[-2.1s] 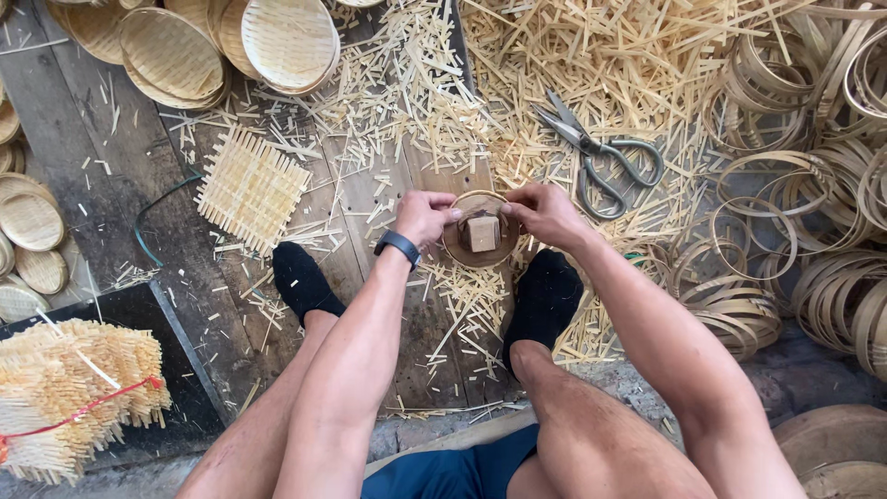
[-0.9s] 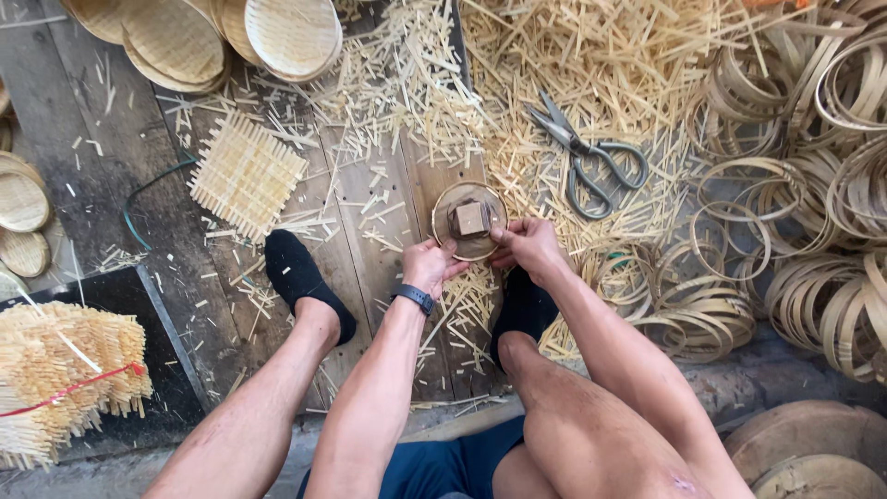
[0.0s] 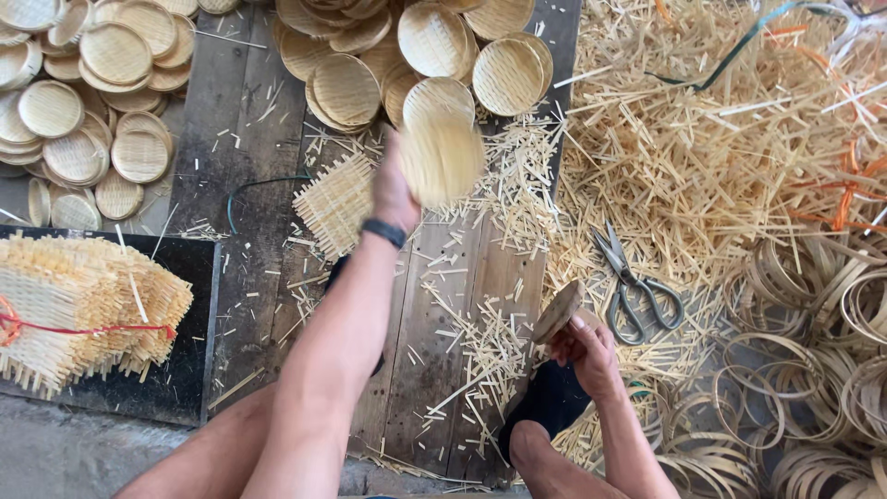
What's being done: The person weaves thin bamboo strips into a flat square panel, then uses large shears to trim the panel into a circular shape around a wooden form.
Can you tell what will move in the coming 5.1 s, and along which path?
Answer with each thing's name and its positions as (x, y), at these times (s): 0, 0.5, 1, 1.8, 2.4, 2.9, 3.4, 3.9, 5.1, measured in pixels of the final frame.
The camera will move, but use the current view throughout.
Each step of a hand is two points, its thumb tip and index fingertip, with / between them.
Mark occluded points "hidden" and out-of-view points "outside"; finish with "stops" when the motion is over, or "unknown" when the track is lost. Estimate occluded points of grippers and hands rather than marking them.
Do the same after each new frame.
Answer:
round wooden form with block handle: (557, 312) (506, 308) (504, 293) hidden hidden hidden hidden hidden hidden
round woven bamboo tray: (441, 159) (537, 73) stops
square woven bamboo panel: (337, 205) (337, 205) (360, 200) (503, 293) (515, 289) (525, 291) stops
thin bamboo hoop: hidden hidden hidden hidden hidden (814, 394) (786, 367) (776, 489) (512, 317)
left hand: (384, 138)/(418, 132) (496, 280)/(496, 278) (336, 228)/(326, 232) (467, 293)/(463, 283) (480, 295)/(473, 278) (453, 264)/(430, 241) (534, 241)/(524, 228) (681, 302)/(685, 306) (504, 244)/(526, 287)
right hand: (578, 321)/(558, 327) (539, 304)/(518, 303) (529, 307)/(521, 310) (539, 305)/(541, 300) (556, 307)/(561, 300) (832, 385)/(844, 400) (837, 367)/(840, 357) (828, 444)/(826, 434) (525, 302)/(540, 277)

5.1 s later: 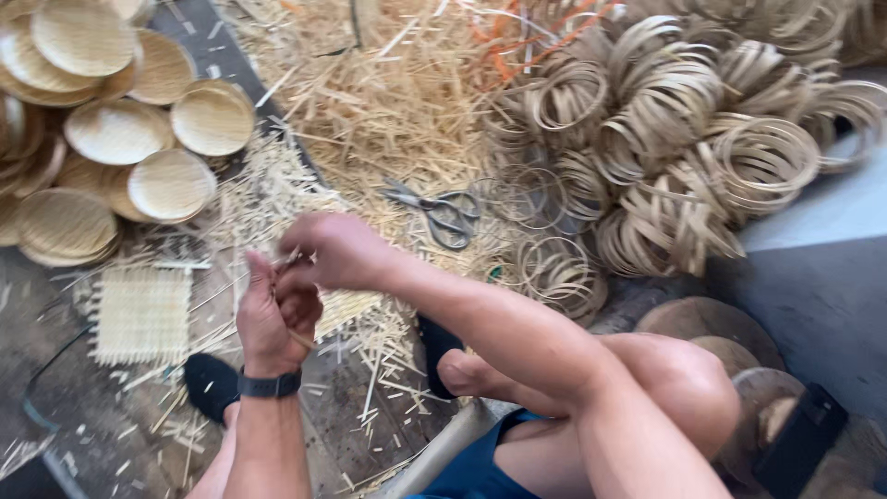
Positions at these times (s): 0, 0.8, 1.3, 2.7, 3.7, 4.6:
square woven bamboo panel: (346, 308) (346, 308) (346, 308) (346, 308) (341, 279) hidden
thin bamboo hoop: (295, 298) (300, 274) (334, 283) (341, 282) (348, 282) (335, 281)
left hand: (245, 253)/(290, 270) (261, 261)/(269, 281) (310, 299)/(306, 299) (319, 296)/(309, 292) (335, 255)/(336, 256) (359, 313)/(356, 305)
right hand: (289, 278)/(286, 254) (325, 229)/(344, 250) (363, 263)/(361, 251) (373, 266)/(372, 255) (359, 258)/(373, 262) (451, 253)/(454, 258)

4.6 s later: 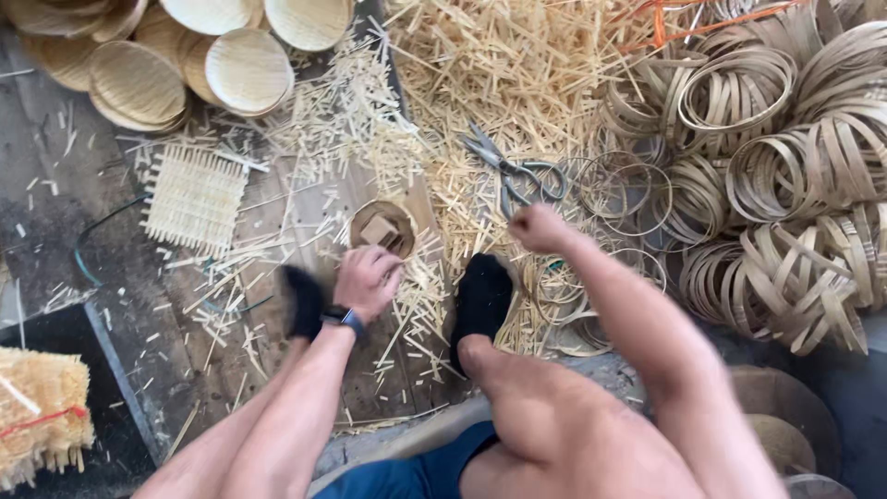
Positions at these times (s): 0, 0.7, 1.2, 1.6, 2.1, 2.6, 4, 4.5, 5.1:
round wooden form with block handle: (381, 230) (399, 208) (400, 213) (381, 186) (381, 186) (387, 212) (397, 218) (401, 221) (391, 221)
thin bamboo hoop: (381, 230) (399, 208) (400, 213) (381, 184) (381, 184) (387, 211) (397, 218) (401, 221) (391, 221)
large metal shears: (510, 171) (506, 180) (462, 198) (466, 205) (468, 209) (454, 203) (460, 201) (449, 202) (460, 204)
left hand: (399, 270)/(398, 262) (409, 228)/(411, 189) (403, 235)/(396, 196) (468, 273)/(445, 229) (494, 291)/(465, 237) (419, 223)/(374, 206) (413, 233)/(406, 211) (412, 236)/(395, 208) (415, 243)/(388, 201)
right hand: (510, 228)/(512, 234) (513, 216)/(526, 214) (481, 215)/(495, 185) (495, 212)/(502, 201) (492, 216)/(505, 210) (468, 219)/(491, 193) (478, 215)/(495, 187) (466, 218)/(488, 195) (490, 207)/(501, 196)

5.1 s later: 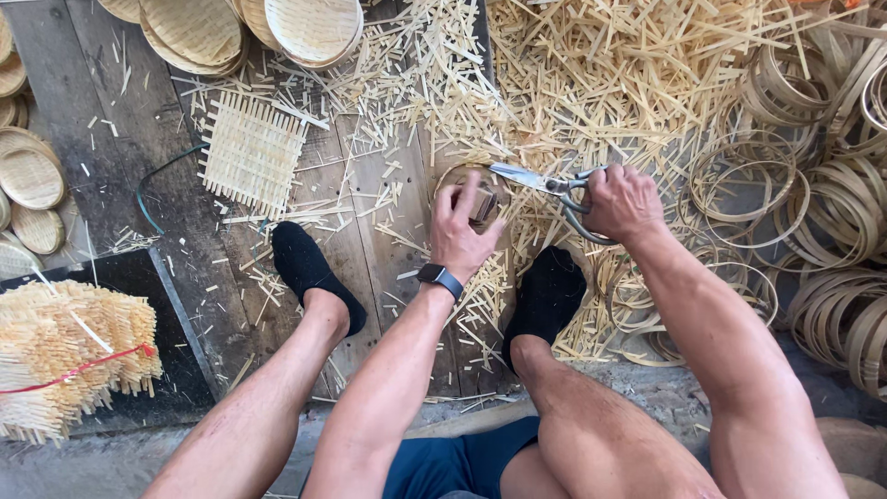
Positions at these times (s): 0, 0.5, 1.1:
large metal shears: (554, 186) (556, 189) (536, 182)
left hand: (494, 225)/(474, 176) (482, 223)/(480, 184) (483, 223)/(497, 191)
right hand: (590, 196)/(606, 183) (583, 202)/(605, 185) (555, 204)/(586, 175)

